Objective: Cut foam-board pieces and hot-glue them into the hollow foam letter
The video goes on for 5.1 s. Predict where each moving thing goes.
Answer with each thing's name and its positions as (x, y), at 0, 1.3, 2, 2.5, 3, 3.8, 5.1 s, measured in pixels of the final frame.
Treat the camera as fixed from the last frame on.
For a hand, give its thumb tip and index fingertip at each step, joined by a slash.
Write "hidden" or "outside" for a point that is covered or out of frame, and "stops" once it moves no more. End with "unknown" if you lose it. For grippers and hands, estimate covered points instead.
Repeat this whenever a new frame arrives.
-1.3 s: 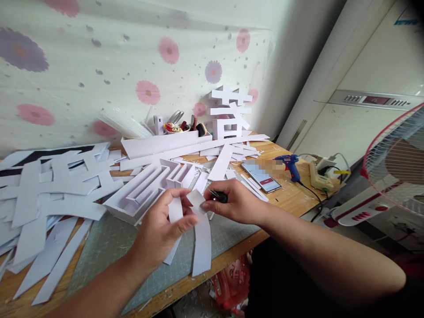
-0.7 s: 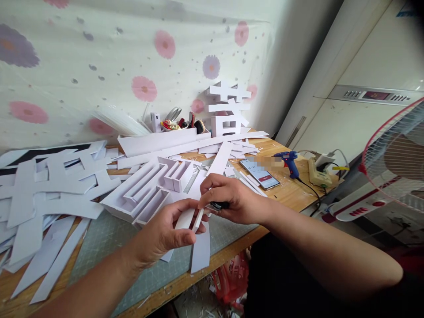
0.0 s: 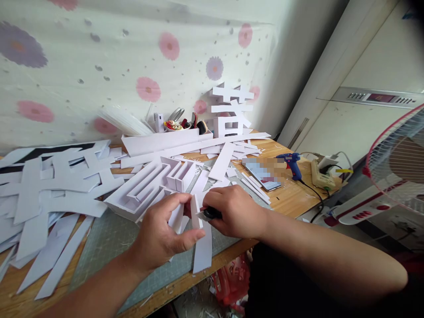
black utility knife: (211, 213) (211, 206) (215, 204) (218, 199) (217, 195) (206, 206) (211, 207)
small white foam-board piece: (196, 215) (202, 223) (194, 205) (199, 208) (194, 208) (195, 209) (198, 218)
small white foam-board piece: (177, 218) (179, 224) (174, 212) (185, 226) (175, 213) (176, 214) (178, 219)
left hand: (203, 227)/(196, 205) (210, 236)/(198, 206) (198, 212)/(189, 198) (196, 213)/(207, 207) (205, 224)/(193, 203) (205, 222)/(192, 204) (209, 232)/(195, 208)
right hand: (207, 216)/(205, 211) (205, 207)/(206, 205) (197, 220)/(207, 215) (205, 208)/(204, 209) (206, 197)/(205, 200) (205, 209)/(204, 208) (210, 209)/(208, 208)

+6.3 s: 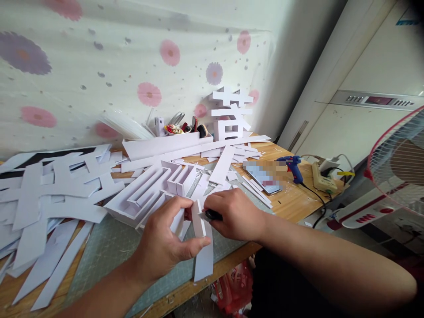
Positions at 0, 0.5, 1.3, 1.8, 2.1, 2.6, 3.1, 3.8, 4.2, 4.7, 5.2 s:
black utility knife: (213, 215) (213, 209) (212, 206) (212, 212) (211, 211) (218, 190) (229, 210) (220, 224) (225, 215) (220, 202) (214, 211)
small white foam-board piece: (199, 219) (203, 227) (205, 232) (200, 223) (202, 227) (203, 223) (203, 222) (200, 222) (198, 213) (197, 211) (197, 216)
small white foam-board piece: (178, 222) (179, 227) (181, 231) (178, 224) (179, 227) (180, 225) (184, 224) (180, 227) (180, 219) stops
left hand: (207, 232)/(196, 212) (210, 241)/(197, 214) (215, 249)/(202, 220) (207, 237)/(196, 212) (208, 239)/(198, 214) (205, 239)/(200, 217) (202, 229)/(201, 205) (207, 243)/(202, 200) (194, 224)/(198, 198) (202, 224)/(193, 198) (204, 232)/(195, 204)
right hand: (211, 217)/(208, 216) (210, 211)/(210, 209) (209, 208)/(209, 207) (209, 216)/(208, 213) (208, 213)/(208, 211) (212, 192)/(214, 196) (202, 203)/(208, 209) (201, 203)/(202, 207) (197, 202)/(206, 212) (199, 212)/(210, 218) (211, 214)/(208, 210)

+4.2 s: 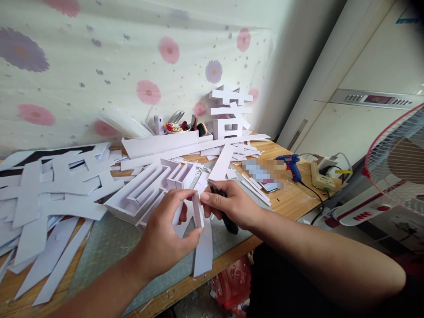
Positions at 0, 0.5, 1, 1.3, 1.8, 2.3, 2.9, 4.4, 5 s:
black utility knife: (223, 212) (219, 199) (213, 208) (211, 206) (215, 197) (210, 209) (211, 209) (218, 199) (218, 203)
small white foam-board piece: (197, 210) (196, 209) (197, 213) (197, 214) (198, 215) (199, 219) (201, 222) (196, 204) (200, 212)
small white foam-board piece: (179, 216) (176, 214) (177, 217) (176, 218) (176, 218) (177, 221) (178, 222) (172, 210) (186, 219)
left hand: (193, 221)/(197, 195) (201, 220)/(192, 195) (203, 229)/(194, 202) (203, 228)/(194, 201) (204, 231)/(195, 204) (204, 233)/(195, 204) (205, 236)/(197, 206) (197, 211)/(185, 194) (200, 219)/(205, 208)
right hand: (196, 199)/(205, 209) (198, 209)/(209, 215) (210, 212)/(207, 208) (209, 209)/(210, 207) (212, 201)/(211, 200) (207, 211)/(209, 210) (208, 212)/(210, 210) (202, 211)/(209, 212) (206, 210)/(201, 209)

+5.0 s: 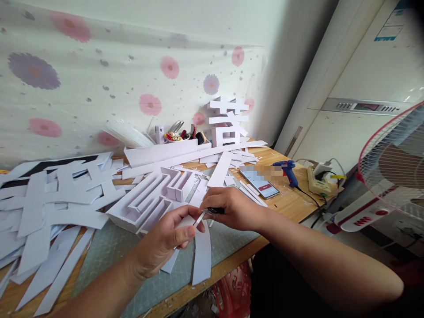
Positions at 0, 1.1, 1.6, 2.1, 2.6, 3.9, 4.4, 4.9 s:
black utility knife: (216, 210) (207, 215) (207, 218) (207, 213) (209, 205) (209, 211) (208, 217) (215, 190)
small white foam-board piece: (185, 225) (176, 221) (175, 222) (175, 222) (176, 225) stops
left hand: (197, 225)/(203, 215) (199, 228)/(190, 207) (199, 230)/(190, 206) (199, 230)/(189, 207) (202, 234)/(193, 210) (201, 236)/(192, 210) (200, 234)/(191, 209) (199, 234)/(195, 209)
right hand: (204, 217)/(199, 216) (205, 218)/(205, 218) (204, 220)/(204, 218) (203, 216)/(204, 215) (206, 208)/(203, 207) (205, 212)/(204, 212) (205, 218)/(205, 218) (212, 193)/(216, 194)

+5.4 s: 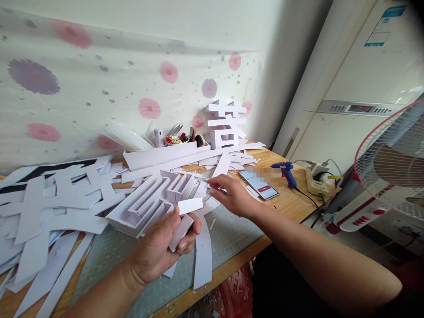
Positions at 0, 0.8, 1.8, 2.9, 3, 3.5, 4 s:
black utility knife: (216, 187) (246, 205) stops
small white foam-board piece: (190, 206) (192, 220) (197, 212) (194, 213) (193, 215) (193, 210) (193, 209)
small white foam-board piece: (181, 232) (182, 221) (194, 202) (195, 205) (193, 211) (193, 216) (193, 216)
left hand: (181, 205)/(195, 229) (173, 199)/(192, 191) (191, 213)/(194, 219) (181, 213)/(192, 226) (179, 212)/(193, 224) (180, 205)/(190, 219) (189, 210)/(187, 219)
right hand: (209, 193)/(205, 186) (195, 214)/(192, 209) (202, 207)/(199, 195) (205, 219)/(203, 207) (204, 221)/(202, 209) (199, 219)/(202, 208) (201, 225)/(197, 201)

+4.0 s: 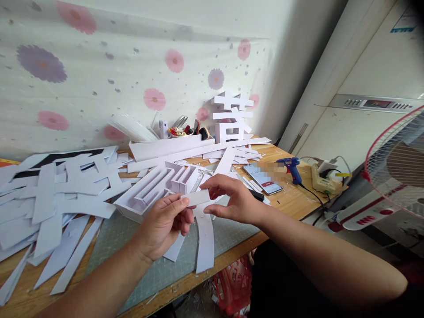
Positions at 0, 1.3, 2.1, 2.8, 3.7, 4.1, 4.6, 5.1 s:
black utility knife: (255, 194) (255, 194) (228, 186) (225, 182) (206, 201) (205, 202) (204, 202) (215, 197)
small white foam-board piece: (197, 198) (186, 195) (181, 192) (178, 190) (178, 191) (181, 194) (182, 194) (188, 199)
small white foam-board piece: (197, 205) (190, 192) (185, 189) (181, 188) (182, 189) (184, 192) (185, 194) (192, 198)
left hand: (193, 199)/(191, 207) (193, 200)/(192, 200) (184, 193)/(187, 197) (183, 193)/(182, 198) (180, 192)/(182, 193) (184, 196)/(185, 199) (186, 198)/(187, 203) (190, 202)/(193, 208)
right hand: (205, 213)/(202, 191) (193, 202)/(198, 201) (223, 193)/(224, 184) (228, 187)/(222, 182) (199, 212)/(199, 195) (199, 218)/(199, 198) (201, 217)/(200, 197) (208, 211)/(207, 195)

